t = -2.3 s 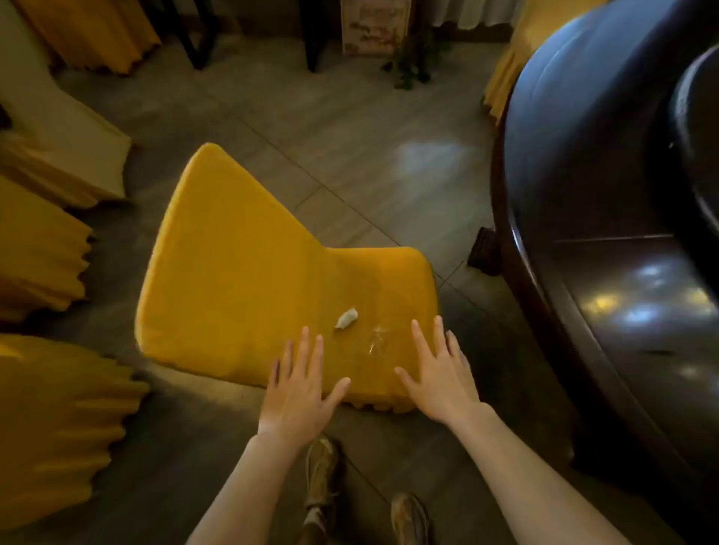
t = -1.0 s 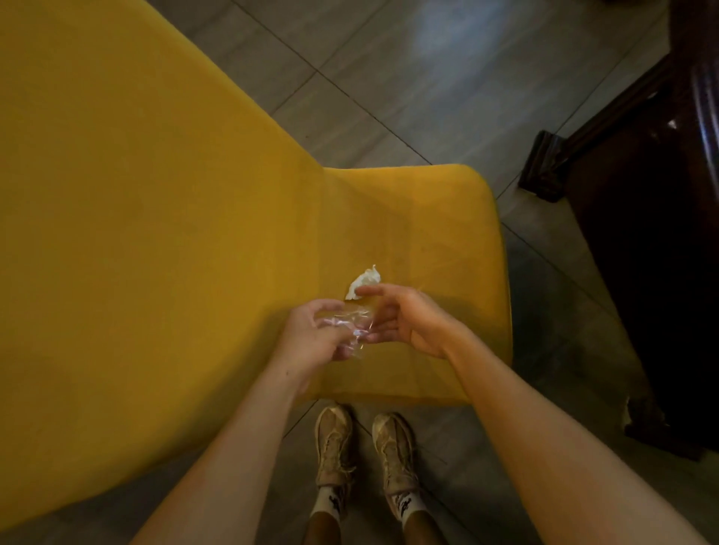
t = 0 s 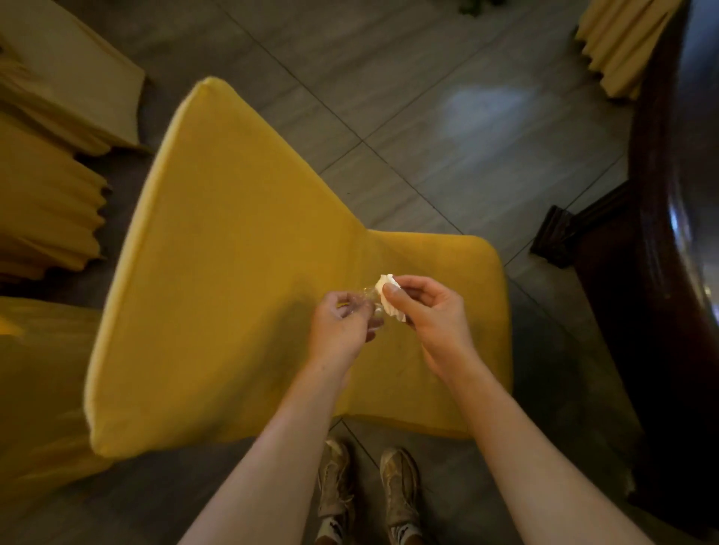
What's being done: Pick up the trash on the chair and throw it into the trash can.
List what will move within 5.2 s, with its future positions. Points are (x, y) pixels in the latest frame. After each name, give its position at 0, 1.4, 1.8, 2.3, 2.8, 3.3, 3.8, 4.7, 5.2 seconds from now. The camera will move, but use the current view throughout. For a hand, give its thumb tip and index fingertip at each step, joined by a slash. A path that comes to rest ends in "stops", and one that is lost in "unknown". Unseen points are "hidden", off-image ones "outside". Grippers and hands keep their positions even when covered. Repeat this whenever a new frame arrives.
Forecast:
small clear plastic wrapper: (366, 300) outside outside outside outside outside outside outside outside
crumpled white tissue: (390, 296) (32, 12) outside outside outside outside outside outside outside
left hand: (373, 298)/(362, 294) outside outside outside outside outside outside outside outside
right hand: (387, 289)/(390, 279) outside/(197, 12) outside outside outside outside outside outside outside

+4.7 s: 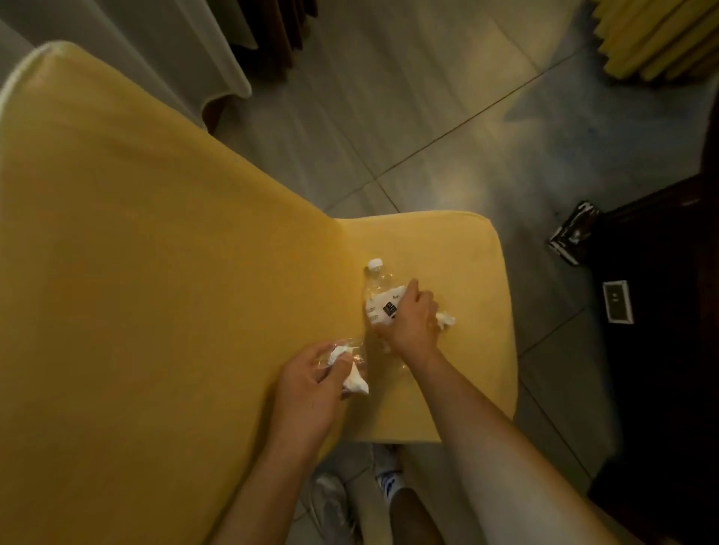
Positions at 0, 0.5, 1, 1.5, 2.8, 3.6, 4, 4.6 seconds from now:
small clear plastic wrapper: (348, 353) (354, 337) (360, 322) (366, 302) outside outside outside outside
crumpled white tissue: (351, 372) (358, 354) (364, 342) (367, 323) outside outside outside outside
empty plastic water bottle: (386, 308) (424, 309) (426, 297) (440, 294) outside outside outside outside
left hand: (346, 355)/(344, 341) (356, 339)/(356, 328) (363, 326)/(363, 315) (366, 305)/(364, 294) outside outside outside outside
right hand: (378, 324)/(415, 284) (415, 316)/(421, 320) (423, 303)/(429, 303) (431, 290)/(434, 285) outside outside outside outside

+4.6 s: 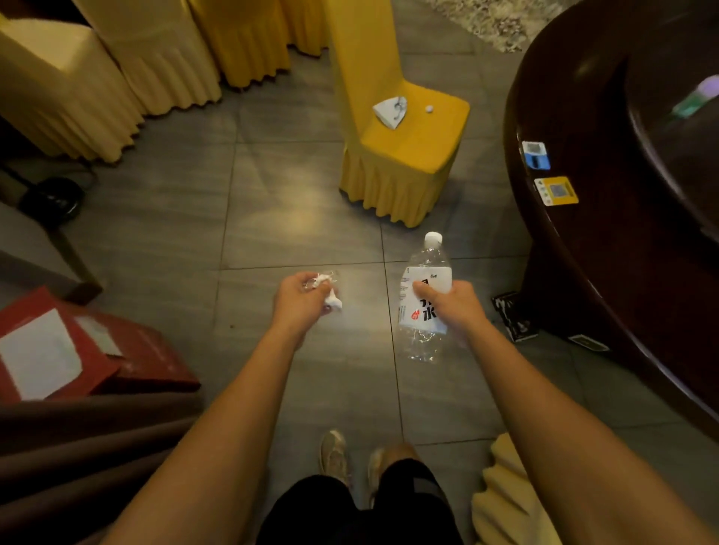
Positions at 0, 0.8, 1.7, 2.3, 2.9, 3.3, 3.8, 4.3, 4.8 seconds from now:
small clear plastic wrapper: (325, 280) (368, 85) (382, 73) (387, 68) (385, 78) (392, 76) (395, 78) hidden hidden
crumpled white tissue: (329, 294) (367, 93) (381, 77) (387, 71) (384, 80) (390, 79) (393, 80) hidden hidden
empty plastic water bottle: (426, 298) (433, 96) (396, 101) (392, 102) (392, 107) (422, 107) (417, 106) (430, 49) outside
folded white printed napkin: (390, 111) (390, 111) (390, 111) (394, 101) (393, 105) (416, 107) (412, 107) (413, 52) outside
left hand: (326, 290)/(329, 286) (367, 86)/(367, 88) (383, 70)/(383, 75) (388, 69)/(390, 67) (386, 76)/(384, 77) (391, 76)/(392, 75) (394, 75)/(393, 78) (411, 61)/(411, 60) outside
right hand: (415, 287)/(420, 291) (428, 85)/(430, 90) (390, 96)/(394, 97) (385, 98)/(389, 97) (386, 101)/(395, 97) (417, 97)/(434, 101) (412, 102)/(417, 105) (428, 39)/(419, 51) outside

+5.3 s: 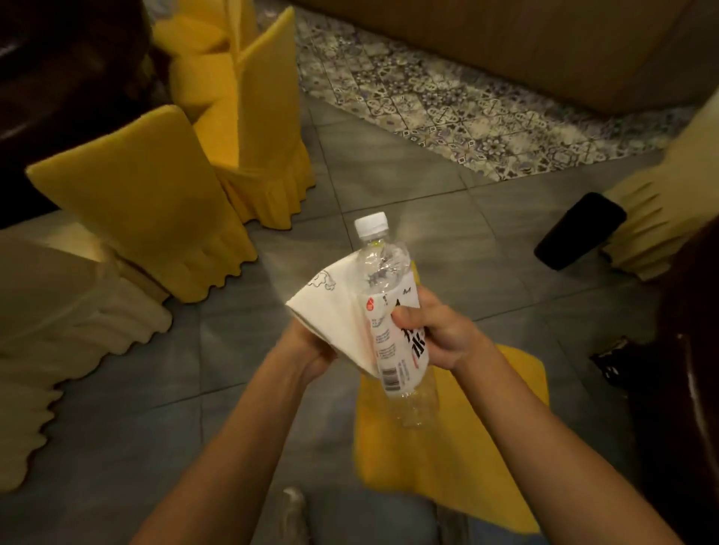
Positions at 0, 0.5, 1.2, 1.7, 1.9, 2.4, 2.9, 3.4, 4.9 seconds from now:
small clear plastic wrapper: hidden (262, 233) (393, 104) (488, 49) (521, 36) (620, 20) (698, 24) outside outside
crumpled white tissue: hidden (253, 229) (386, 104) (485, 45) (519, 32) (616, 19) (693, 24) outside outside
empty plastic water bottle: (395, 331) (294, 232) (440, 94) (525, 39) (554, 25) (663, 9) outside outside outside
folded white printed napkin: (337, 309) (279, 205) (443, 85) (533, 41) (563, 30) (665, 17) outside outside outside
left hand: (344, 296)/(360, 309) (268, 226)/(266, 206) (395, 100)/(397, 94) (495, 45)/(499, 39) (527, 35)/(534, 25) (625, 20)/(631, 15) (701, 23)/(706, 22) outside outside
right hand: (380, 310)/(354, 294) (313, 235)/(313, 227) (441, 115)/(450, 123) (522, 71)/(528, 79) (549, 59)/(555, 69) (651, 39)/(651, 52) outside outside outside

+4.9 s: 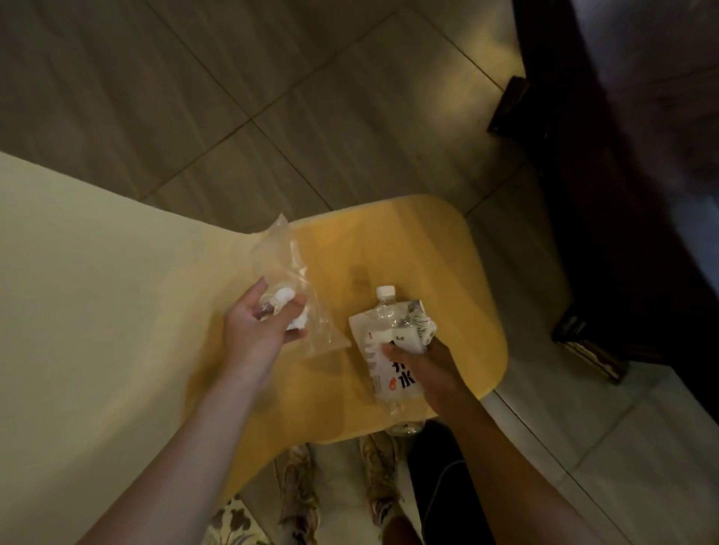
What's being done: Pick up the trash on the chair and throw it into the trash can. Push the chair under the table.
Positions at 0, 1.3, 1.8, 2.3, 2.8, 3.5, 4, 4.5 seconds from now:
crumpled white tissue: (289, 307) outside (483, 516) hidden hidden hidden hidden hidden
empty plastic water bottle: (395, 363) outside outside outside outside hidden hidden hidden
folded white printed napkin: (380, 324) outside outside (521, 533) (521, 533) hidden hidden hidden
clear plastic bag: (294, 292) outside (486, 519) (490, 519) outside hidden hidden hidden
left hand: (303, 297)/(266, 277) outside (496, 525)/(485, 509) (491, 512)/(493, 492) outside outside outside outside
right hand: (382, 348)/(390, 331) outside (508, 533)/(507, 531) outside/(520, 534) outside outside outside/(103, 525) (131, 244)/(156, 238)

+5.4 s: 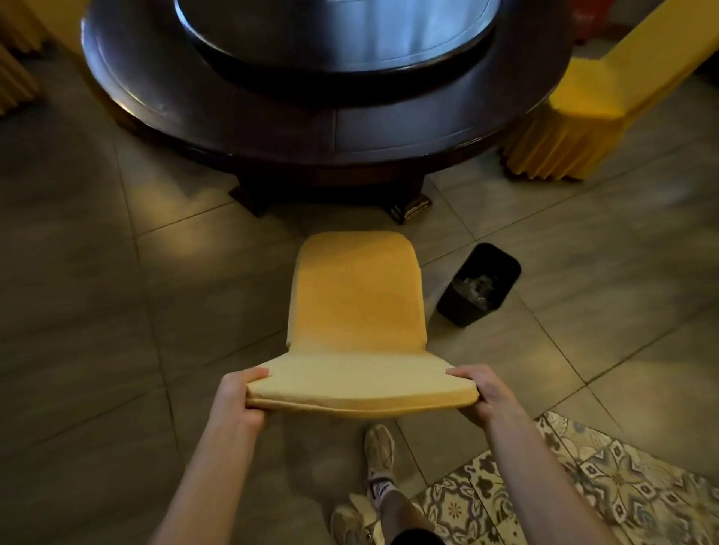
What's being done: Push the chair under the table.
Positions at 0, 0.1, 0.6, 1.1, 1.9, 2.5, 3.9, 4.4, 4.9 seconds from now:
chair with pale yellow cover: (358, 337) (358, 323) (345, 254) (328, 200) (325, 179) (304, 255) (304, 255) hidden hidden
left hand: (276, 375)/(269, 373) (278, 362)/(271, 361) (268, 278)/(267, 282) (261, 203)/(261, 207) (257, 151)/(252, 167) (466, 155)/(448, 171) outside outside outside
right hand: (441, 377)/(441, 382) (439, 360)/(439, 367) (417, 284)/(415, 289) (396, 217)/(395, 223) (388, 176)/(389, 185) (504, 162)/(529, 162) outside outside outside

